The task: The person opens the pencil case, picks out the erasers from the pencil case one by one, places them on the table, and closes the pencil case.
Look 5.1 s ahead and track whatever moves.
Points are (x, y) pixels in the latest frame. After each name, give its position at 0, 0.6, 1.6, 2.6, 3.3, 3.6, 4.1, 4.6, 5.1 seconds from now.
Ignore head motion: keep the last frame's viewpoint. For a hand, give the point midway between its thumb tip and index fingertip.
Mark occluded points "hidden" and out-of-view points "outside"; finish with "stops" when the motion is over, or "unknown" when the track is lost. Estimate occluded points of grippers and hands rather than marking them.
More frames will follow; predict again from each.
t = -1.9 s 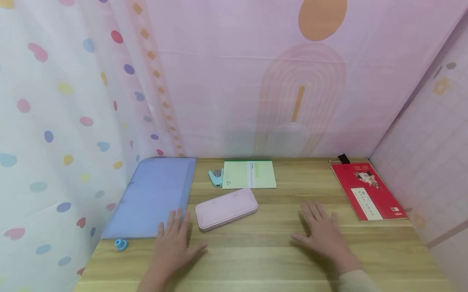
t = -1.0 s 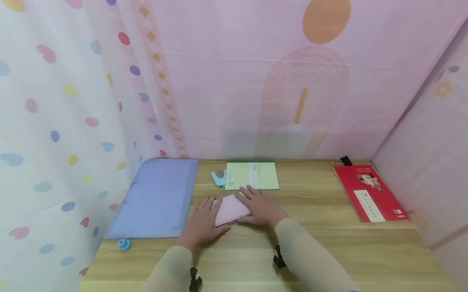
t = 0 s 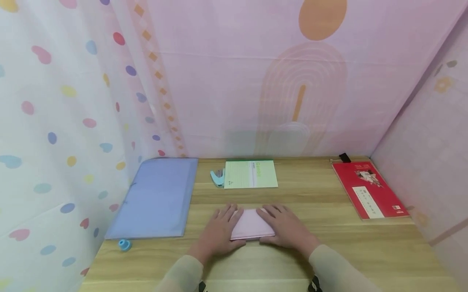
left hand: (234, 223) (234, 227) (234, 227) (211, 227) (222, 226) (222, 227) (216, 228) stops
right hand: (247, 223) (249, 227) (249, 228) (256, 209) (251, 197) (250, 195) (247, 203) (230, 219) (229, 223)

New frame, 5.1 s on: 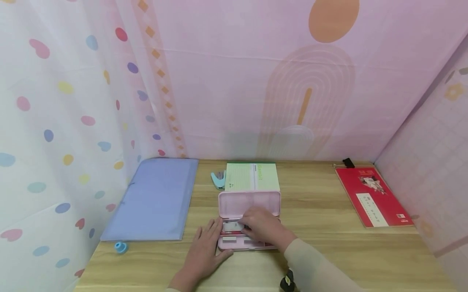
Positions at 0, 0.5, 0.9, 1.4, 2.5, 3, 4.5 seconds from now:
large white eraser: (233, 226) (238, 225) (275, 210) (298, 201) (297, 199) (299, 198) (301, 198)
right hand: (229, 227) (235, 222) (272, 209) (294, 202) (292, 198) (294, 198) (243, 225)

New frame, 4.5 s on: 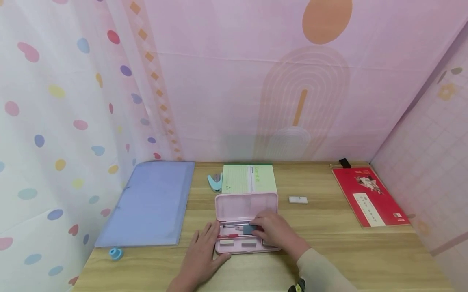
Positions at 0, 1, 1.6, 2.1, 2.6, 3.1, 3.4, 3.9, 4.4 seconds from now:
dark blue eraser: (249, 230) hidden (296, 216) (294, 216) stops
right hand: (240, 228) (259, 223) (286, 214) (284, 213) (281, 213) (280, 212) (272, 216) (254, 228) (253, 228)

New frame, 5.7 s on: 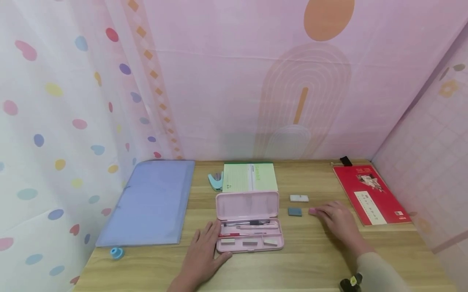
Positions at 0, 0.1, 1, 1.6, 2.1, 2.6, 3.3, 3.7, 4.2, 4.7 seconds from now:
grey eraser: (250, 243) (250, 243) (250, 243) (250, 243) (248, 243) (248, 243) (287, 229) (298, 228) stops
right hand: (302, 210) (302, 210) (301, 210) (280, 215) (237, 240) (236, 241) (276, 227) (287, 226) stops

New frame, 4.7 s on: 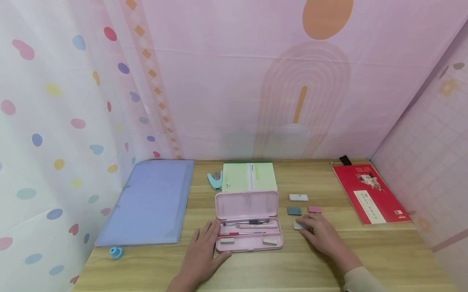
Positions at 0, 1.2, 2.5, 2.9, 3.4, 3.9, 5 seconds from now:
small white eraser: (270, 241) (269, 241) (270, 234) (309, 226) (322, 227) (322, 226) (319, 220)
right hand: (286, 225) (263, 236) (260, 234) (297, 225) (309, 225) (309, 224) (304, 220)

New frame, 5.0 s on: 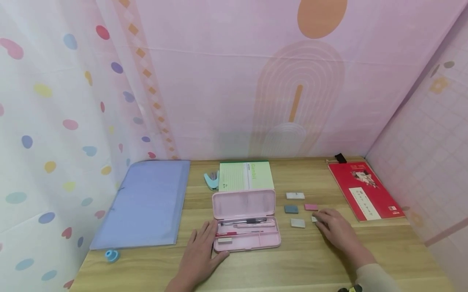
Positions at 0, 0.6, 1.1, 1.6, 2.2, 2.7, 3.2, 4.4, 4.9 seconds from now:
pink pencil case: (246, 221) (246, 221) (246, 221) (246, 221) (246, 221) (246, 221) (246, 221) (245, 222) (245, 234)
small cream eraser: (225, 241) (225, 241) (223, 242) (223, 242) (299, 239) (308, 239) (309, 236) stops
right hand: (301, 218) (230, 237) (213, 241) (212, 242) (287, 237) (295, 236) (294, 236) (258, 197) (260, 229)

